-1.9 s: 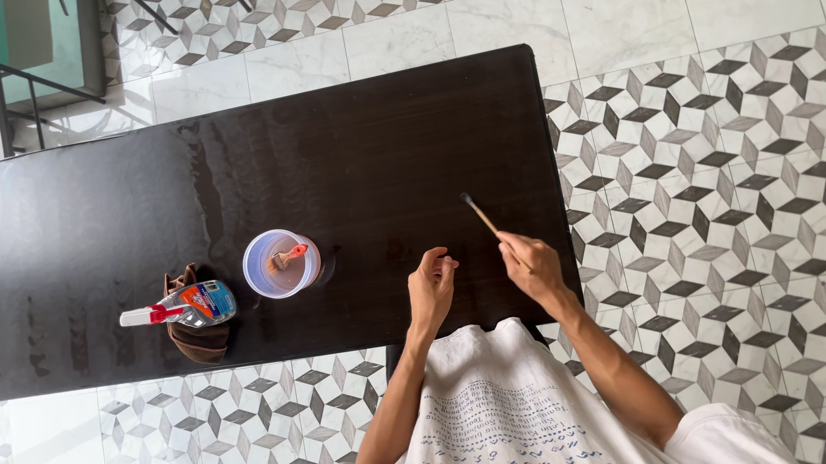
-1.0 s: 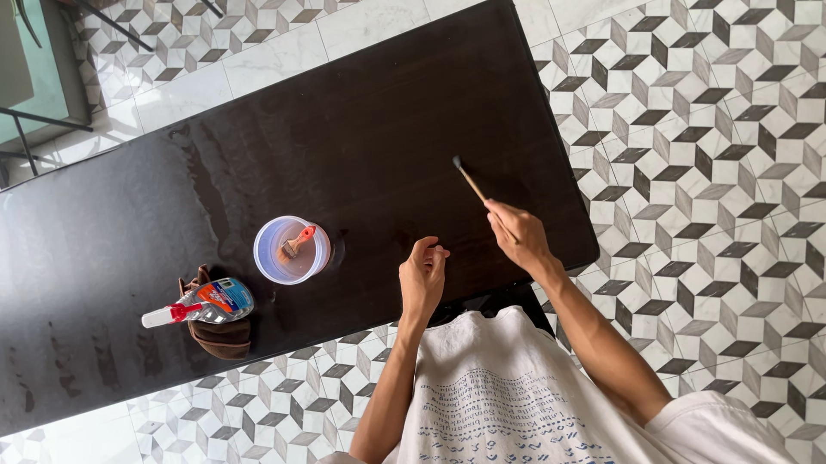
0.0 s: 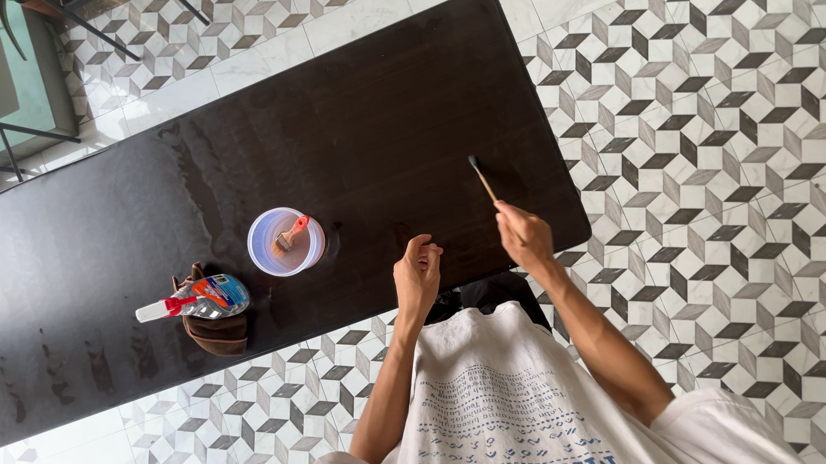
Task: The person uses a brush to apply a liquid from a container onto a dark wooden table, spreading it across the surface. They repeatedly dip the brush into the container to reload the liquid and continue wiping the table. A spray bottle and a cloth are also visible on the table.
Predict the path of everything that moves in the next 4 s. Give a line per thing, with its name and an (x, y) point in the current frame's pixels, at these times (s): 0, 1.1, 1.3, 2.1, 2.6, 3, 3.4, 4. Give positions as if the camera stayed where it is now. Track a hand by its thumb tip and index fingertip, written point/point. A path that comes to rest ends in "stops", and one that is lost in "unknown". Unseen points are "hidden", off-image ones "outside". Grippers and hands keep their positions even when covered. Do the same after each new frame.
long wooden-handled brush: (492, 196) (504, 206) (496, 221) (523, 233) (526, 244) (518, 250) (507, 233) (521, 256)
right hand: (499, 215)/(497, 205) (510, 228)/(509, 214) (507, 243)/(506, 229) (530, 253)/(528, 241) (534, 261)/(532, 248) (529, 266)/(527, 254) (515, 255)/(514, 240) (529, 276)/(527, 262)

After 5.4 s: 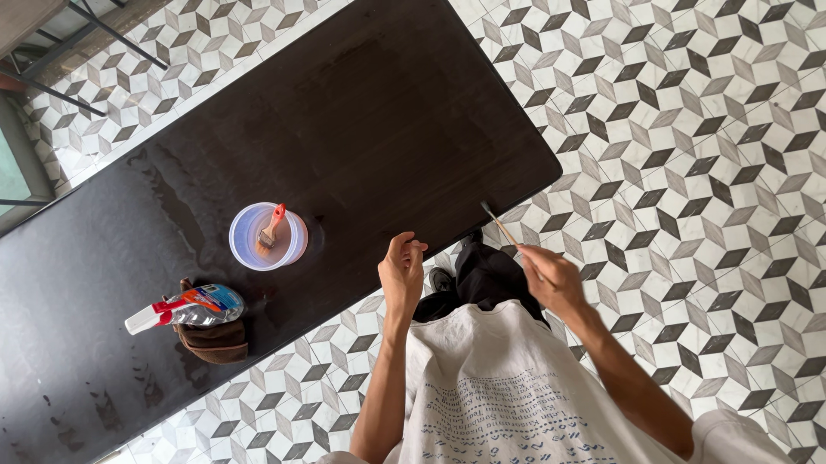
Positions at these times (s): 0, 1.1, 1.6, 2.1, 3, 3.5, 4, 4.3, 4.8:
long wooden-handled brush: (512, 241) (438, 208) (378, 240) (370, 245) (393, 244) (405, 238) (411, 245) (408, 242) (416, 225)
left hand: (414, 243)/(413, 234) (387, 274)/(363, 267) (387, 270)/(351, 265) (396, 271)/(358, 263) stops
right hand: (523, 258)/(519, 250) (455, 206)/(443, 201) (390, 242)/(380, 238) (377, 246)/(368, 243) (404, 246)/(395, 241) (419, 242)/(407, 236) (433, 251)/(415, 250) (430, 243)/(416, 238) (427, 215)/(418, 218)

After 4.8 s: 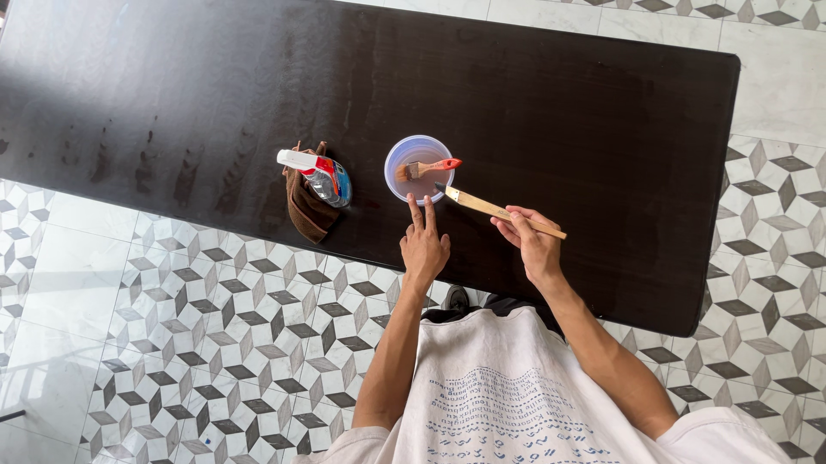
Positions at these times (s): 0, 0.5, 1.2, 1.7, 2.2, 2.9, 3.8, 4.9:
long wooden-handled brush: (499, 211) (509, 221) (601, 288) (628, 339) (602, 337) (592, 315) (605, 315) (611, 308)
left hand: (444, 239)/(424, 197) (443, 235)/(423, 197) (501, 238)/(498, 213) (541, 252)/(543, 228) (537, 255)/(541, 234) stops
right hand: (516, 211)/(505, 208) (529, 221)/(519, 219) (622, 308)/(616, 299) (638, 357)/(634, 346) (601, 349)/(605, 338) (582, 336)/(586, 324) (594, 334)/(599, 325) (602, 327)/(607, 317)

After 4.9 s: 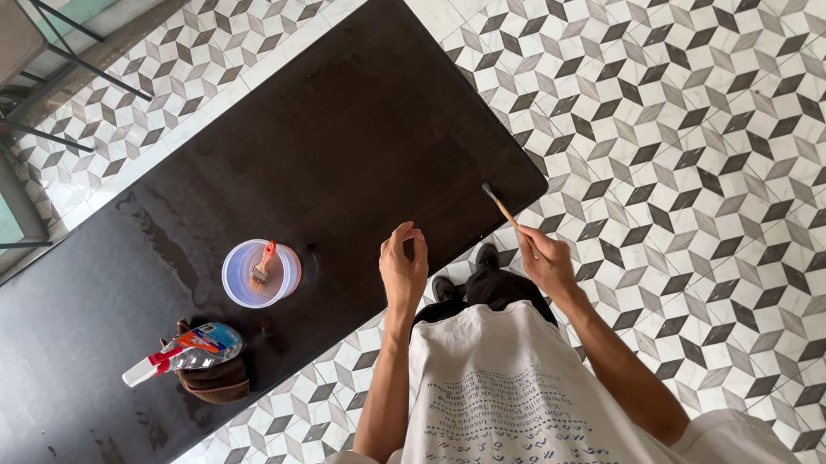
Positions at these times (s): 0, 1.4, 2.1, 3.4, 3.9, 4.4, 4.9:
long wooden-handled brush: (511, 220) (480, 219) (491, 219) (501, 183) (491, 183) (483, 182) (472, 178)
left hand: (419, 236)/(412, 224) (425, 228)/(416, 217) (409, 221)/(401, 211) (401, 219)/(395, 209) (403, 214)/(395, 204) stops
right hand: (518, 240)/(515, 229) (492, 240)/(487, 228) (502, 235)/(497, 224) (506, 199)/(504, 189) (497, 198)/(494, 190) (491, 197)/(488, 187) (484, 193)/(479, 182)

